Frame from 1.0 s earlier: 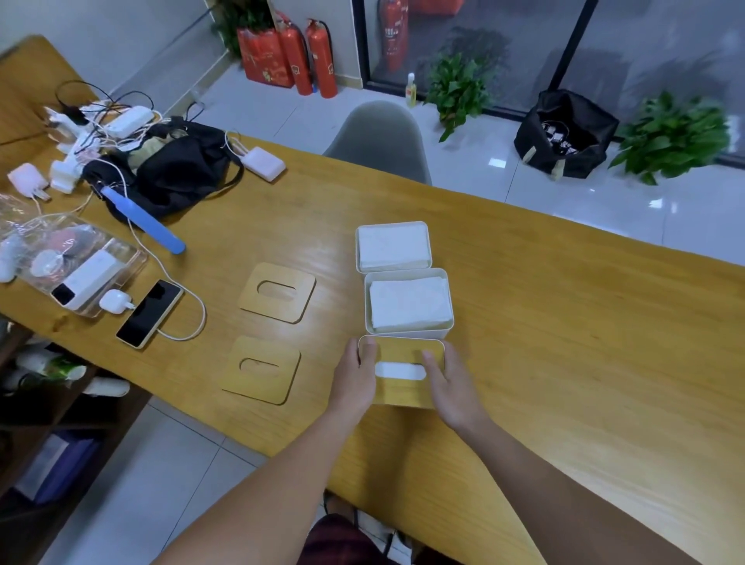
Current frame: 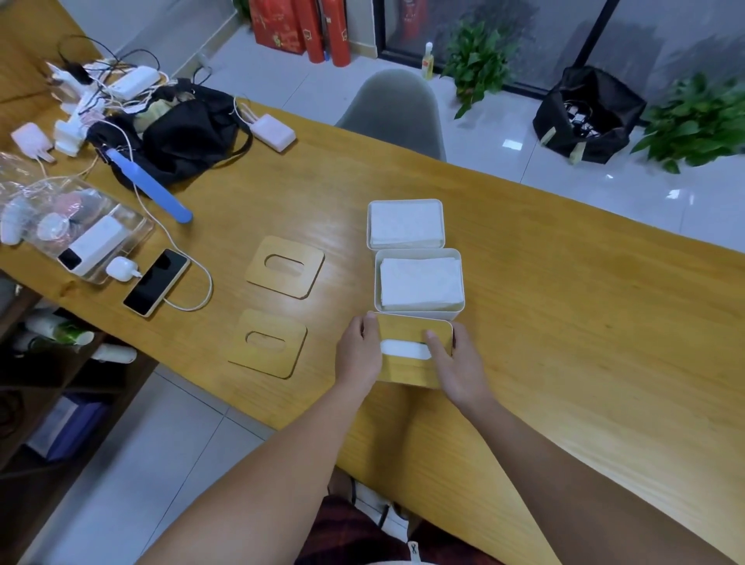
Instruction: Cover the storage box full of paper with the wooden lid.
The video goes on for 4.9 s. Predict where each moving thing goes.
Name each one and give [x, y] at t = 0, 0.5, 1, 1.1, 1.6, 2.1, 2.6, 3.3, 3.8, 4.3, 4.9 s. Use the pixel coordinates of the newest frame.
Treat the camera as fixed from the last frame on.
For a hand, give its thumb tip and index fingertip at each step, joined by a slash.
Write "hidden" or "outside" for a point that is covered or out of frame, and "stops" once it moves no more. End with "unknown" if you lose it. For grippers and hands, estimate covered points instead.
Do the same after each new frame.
light wooden slotted lid: [267, 343] [267, 343] [267, 343] [264, 343] [267, 317] [378, 255] [409, 219] stops
left hand: [368, 313]/[381, 329] [318, 306]/[324, 308] [237, 335]/[223, 328] [238, 343]/[224, 332] [241, 310]/[228, 311] [344, 242]/[336, 238] [364, 201]/[375, 202] [380, 194]/[382, 190] [382, 181]/[392, 195] [382, 182]/[389, 201] [383, 185]/[392, 201]
right hand: [431, 329]/[437, 324] [398, 322]/[406, 314] [264, 341]/[302, 336] [263, 349]/[294, 358] [268, 324]/[292, 302] [408, 251]/[419, 243] [440, 212]/[447, 205] [443, 212]/[448, 204] [454, 189]/[444, 192] [448, 188]/[433, 193] [446, 188]/[431, 198]

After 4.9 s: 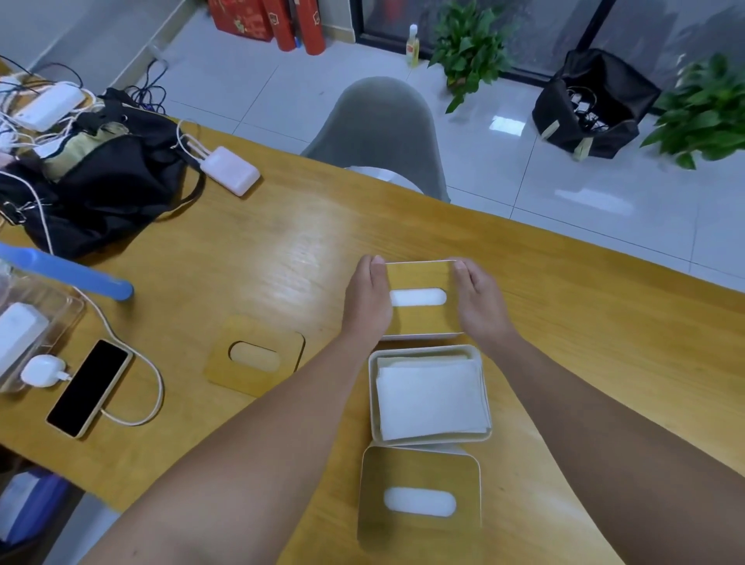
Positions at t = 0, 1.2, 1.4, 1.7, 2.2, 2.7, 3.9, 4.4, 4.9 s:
orange-brown wooden slotted lid: [255, 356] [255, 356] [257, 359] [266, 355] [322, 396] [419, 395] [435, 378] stops
left hand: [375, 259]/[388, 275] [217, 382]/[211, 357] [221, 377]/[204, 345] [222, 371]/[203, 344] [244, 392]/[257, 412] [354, 400]/[351, 423] [379, 389]/[395, 355] [381, 344]/[390, 364] [382, 343]/[391, 356]
right hand: [459, 262]/[439, 271] [251, 411]/[287, 374] [251, 409]/[295, 375] [249, 406]/[296, 366] [351, 431]/[372, 401] [474, 427]/[480, 381] [478, 392]/[496, 360] [500, 357]/[500, 394] [495, 357]/[481, 370]

